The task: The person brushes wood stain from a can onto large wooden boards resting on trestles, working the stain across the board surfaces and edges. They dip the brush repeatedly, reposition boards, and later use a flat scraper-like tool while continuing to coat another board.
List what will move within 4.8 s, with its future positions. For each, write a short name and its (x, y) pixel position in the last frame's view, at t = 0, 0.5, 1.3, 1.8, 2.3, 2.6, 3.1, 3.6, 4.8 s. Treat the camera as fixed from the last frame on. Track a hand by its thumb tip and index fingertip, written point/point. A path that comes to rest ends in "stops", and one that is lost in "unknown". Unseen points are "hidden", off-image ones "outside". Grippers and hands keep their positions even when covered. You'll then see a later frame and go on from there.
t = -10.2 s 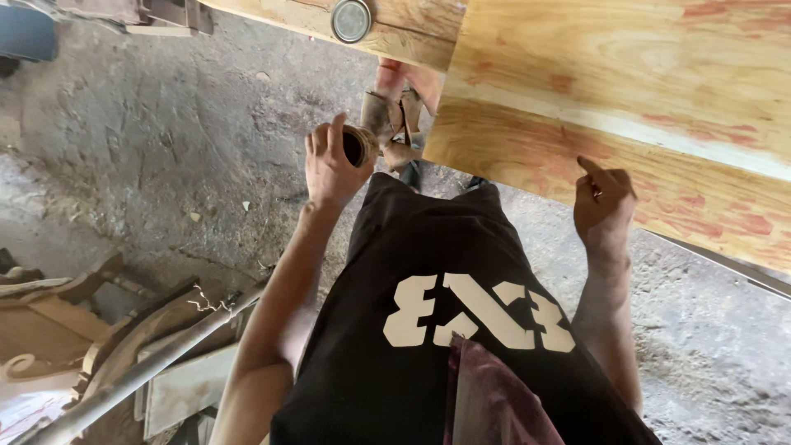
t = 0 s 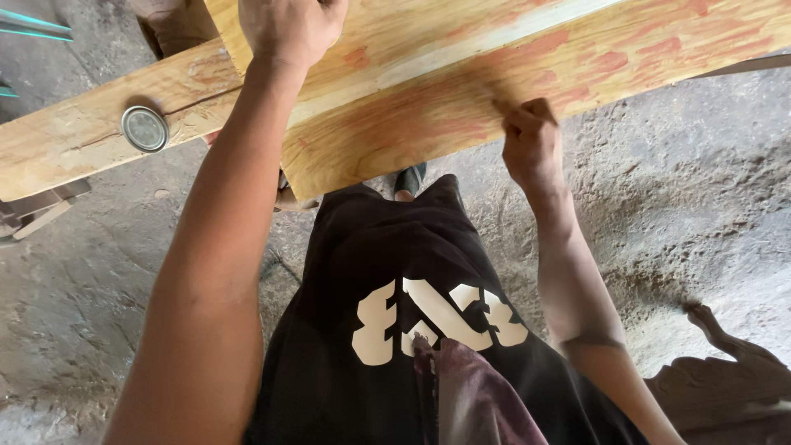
open stain can with yellow label: hidden hidden (266, 103) (215, 165) (229, 103) (254, 83) (264, 85) hidden (267, 84)
flat metal blade with red-orange tip: (504, 106) (578, 90) (542, 204) (427, 225) (429, 237) (425, 236) (389, 182) (377, 191) (372, 166)
right hand: (536, 96)/(522, 87) (575, 101)/(561, 87) (552, 223)/(548, 213) (444, 242)/(437, 227) (441, 258)/(437, 240) (435, 255)/(433, 239) (406, 202)/(397, 187) (395, 206)/(381, 189) (385, 187)/(372, 171)

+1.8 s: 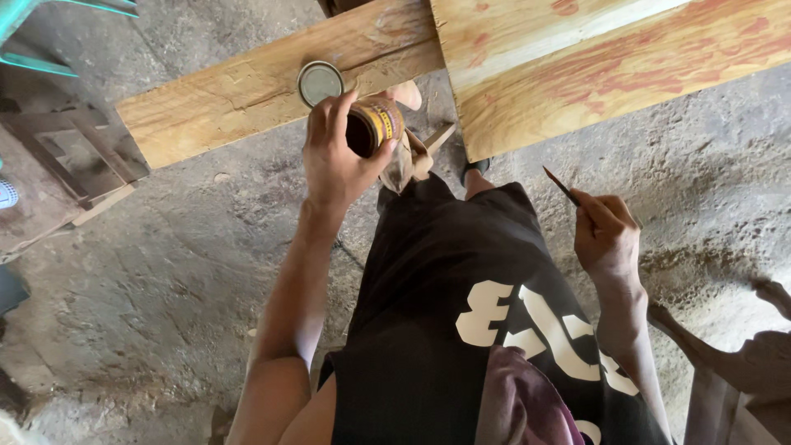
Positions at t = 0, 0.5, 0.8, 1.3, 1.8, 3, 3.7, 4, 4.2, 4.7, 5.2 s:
open stain can with yellow label: (373, 126) (393, 60) (412, 39) (422, 42) hidden (433, 40) (419, 47) (420, 50) (420, 49) (422, 49) (416, 42)
flat metal blade with red-orange tip: (565, 190) (568, 203) (567, 201) (529, 147) (511, 157) (510, 130) (539, 121) (542, 118) (514, 120) (546, 107) (550, 111)
left hand: (388, 140)/(354, 93) (406, 75)/(380, 14) (431, 49)/outside (441, 41)/(415, 2) unknown
right hand: (585, 208)/(578, 192) (582, 224)/(579, 206) (578, 220)/(577, 204) (548, 166)/(541, 151) (529, 172)/(519, 155) (523, 152)/(512, 135) (538, 139)/(528, 124) (542, 137)/(534, 120) (541, 137)/(533, 121) (557, 132)/(552, 119) (556, 141)/(550, 122)

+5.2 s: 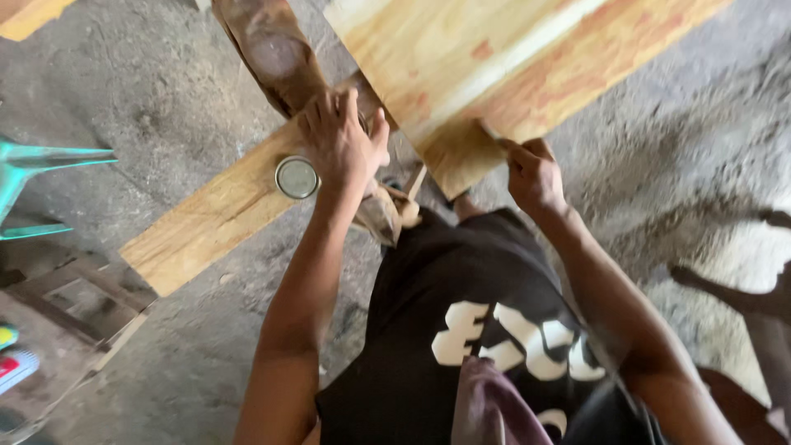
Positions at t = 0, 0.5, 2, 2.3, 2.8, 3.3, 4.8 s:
open stain can with yellow label: (358, 121) (343, 131) (351, 128) (346, 126) (331, 115) stops
flat metal blade with red-orange tip: (497, 138) (500, 134) (465, 60) (515, 116) (510, 120) (473, 138) (207, 301)
left hand: (379, 112)/(350, 90) (374, 157)/(305, 113) (381, 116)/(330, 84) (377, 113)/(329, 75) (448, 155)/(434, 134) (486, 162)/(471, 146) (239, 298)/(240, 301)
right hand: (512, 161)/(501, 148) (516, 153)/(506, 142) (485, 70)/(472, 58) (533, 131)/(525, 118) (524, 135)/(518, 119) (485, 136)/(478, 129) unknown

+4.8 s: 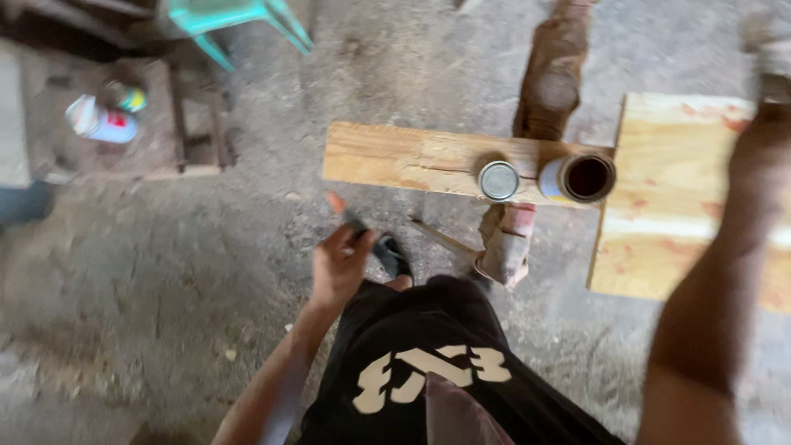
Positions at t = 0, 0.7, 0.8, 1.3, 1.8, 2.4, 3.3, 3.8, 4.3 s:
flat metal blade with red-orange tip: (350, 219) (323, 137) (321, 134) (310, 115) (313, 115) (320, 108) (320, 108) (330, 103) (326, 107)
left hand: (373, 237)/(370, 239) (334, 144)/(321, 154) (331, 140)/(324, 146) (321, 121)/(317, 128) (323, 121)/(318, 128) (331, 115)/(324, 124) (330, 115)/(325, 124) (340, 110)/(335, 118) (338, 114)/(334, 120)

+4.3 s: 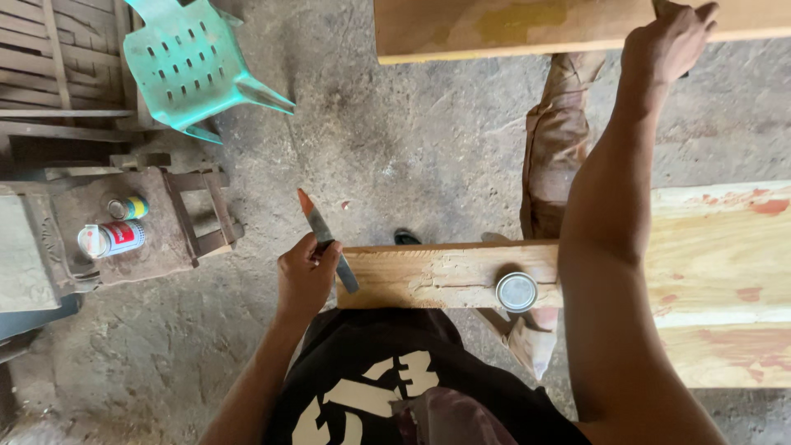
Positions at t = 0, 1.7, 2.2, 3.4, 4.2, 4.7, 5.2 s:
flat metal blade with red-orange tip: (325, 239) (311, 247) (313, 245) (321, 240) stops
flat metal blade with yellow tip: hidden hidden hidden (468, 51) (446, 47) (425, 61) (444, 30)
left hand: (338, 245)/(335, 248) (322, 251)/(318, 254) (323, 251)/(319, 258) (331, 246)/(326, 253) stops

